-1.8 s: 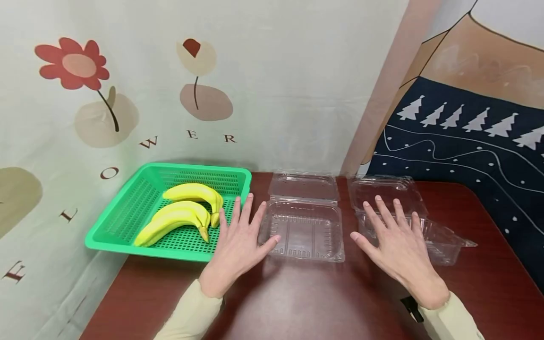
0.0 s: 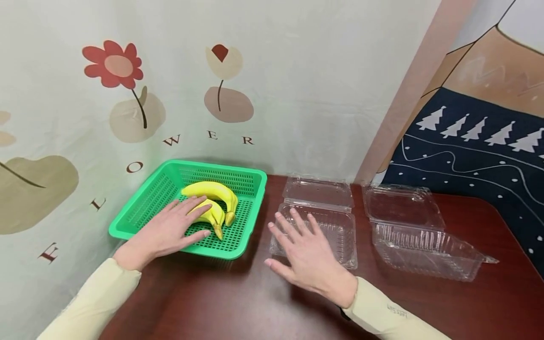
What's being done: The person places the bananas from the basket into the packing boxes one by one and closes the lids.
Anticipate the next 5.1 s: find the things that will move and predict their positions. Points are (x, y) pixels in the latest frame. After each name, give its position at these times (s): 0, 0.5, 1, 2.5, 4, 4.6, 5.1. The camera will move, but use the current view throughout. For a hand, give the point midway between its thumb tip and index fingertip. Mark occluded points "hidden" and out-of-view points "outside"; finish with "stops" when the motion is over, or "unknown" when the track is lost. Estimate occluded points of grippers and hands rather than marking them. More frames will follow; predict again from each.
yellow banana bunch: (197, 212) (197, 212) (197, 212) (197, 201) (263, 189) (292, 203) (317, 217)
left hand: (201, 220) (189, 216) (195, 218) (191, 206) (255, 194) (287, 210) (310, 224)
right hand: (260, 243) (238, 257) (233, 262) (234, 265) (299, 243) (321, 239) (331, 243)

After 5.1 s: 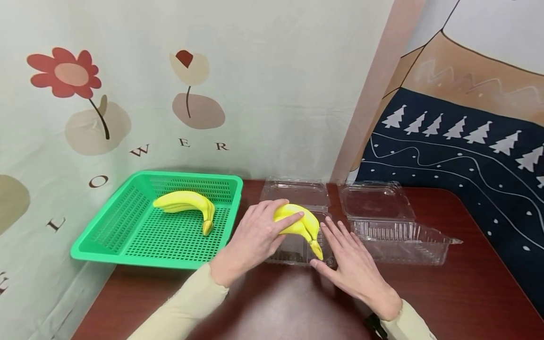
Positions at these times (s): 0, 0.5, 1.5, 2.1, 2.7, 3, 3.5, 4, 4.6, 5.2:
yellow banana bunch: (289, 219) (297, 223) (300, 223) (298, 225) stops
left hand: (287, 226) (296, 229) (299, 225) (295, 226) (296, 229) (296, 231) (293, 231) (273, 220) (263, 213) (273, 216)

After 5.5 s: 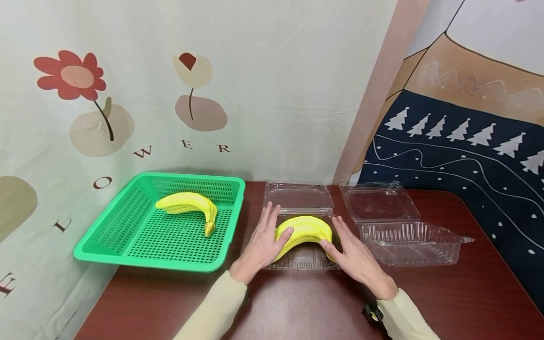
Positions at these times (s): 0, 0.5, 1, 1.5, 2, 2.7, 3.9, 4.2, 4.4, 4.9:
right hand: (321, 230) (321, 217) (322, 206) (326, 202) (331, 200) (333, 198) (341, 216) (340, 221) (340, 225) (340, 235)

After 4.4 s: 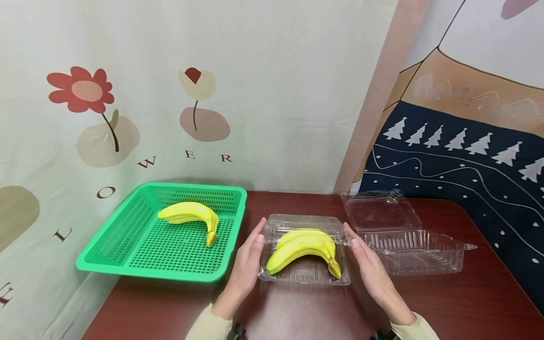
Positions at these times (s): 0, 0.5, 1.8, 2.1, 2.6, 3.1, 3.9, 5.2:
left hand: (256, 228) (258, 236) (260, 253) stops
right hand: (342, 233) (342, 242) (334, 259) stops

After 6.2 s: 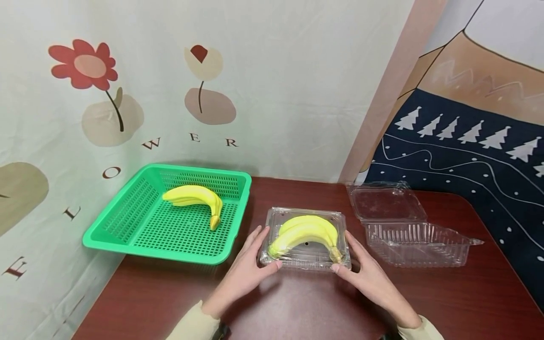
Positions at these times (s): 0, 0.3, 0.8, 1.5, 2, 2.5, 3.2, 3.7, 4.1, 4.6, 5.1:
clear plastic clamshell box: (306, 238) (306, 237) (303, 234) (301, 228) stops
right hand: (332, 248) (330, 247) (328, 243) (325, 236) (324, 235) (325, 237) (319, 238) (302, 238) (283, 247) (254, 264) (229, 273)

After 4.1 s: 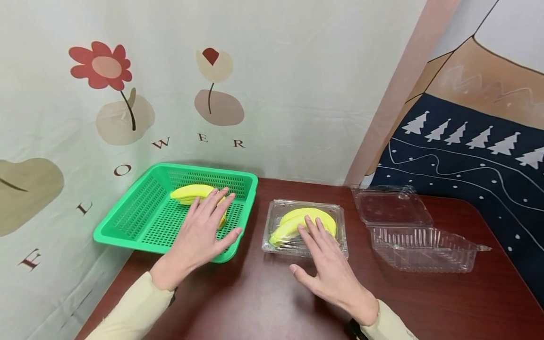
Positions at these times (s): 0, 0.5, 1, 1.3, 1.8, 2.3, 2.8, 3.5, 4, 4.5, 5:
yellow banana bunch: (199, 193) (199, 193) (199, 193) (199, 193) (199, 193) (199, 193) (209, 195) (211, 196) (208, 193) (210, 191) (212, 186)
left hand: (230, 212) (218, 207) (211, 200) (210, 197) (204, 196) (208, 193) (204, 198) (207, 199) (204, 193) (204, 188) (200, 184)
right hand: (288, 247) (259, 263) (234, 271) (226, 274) unknown

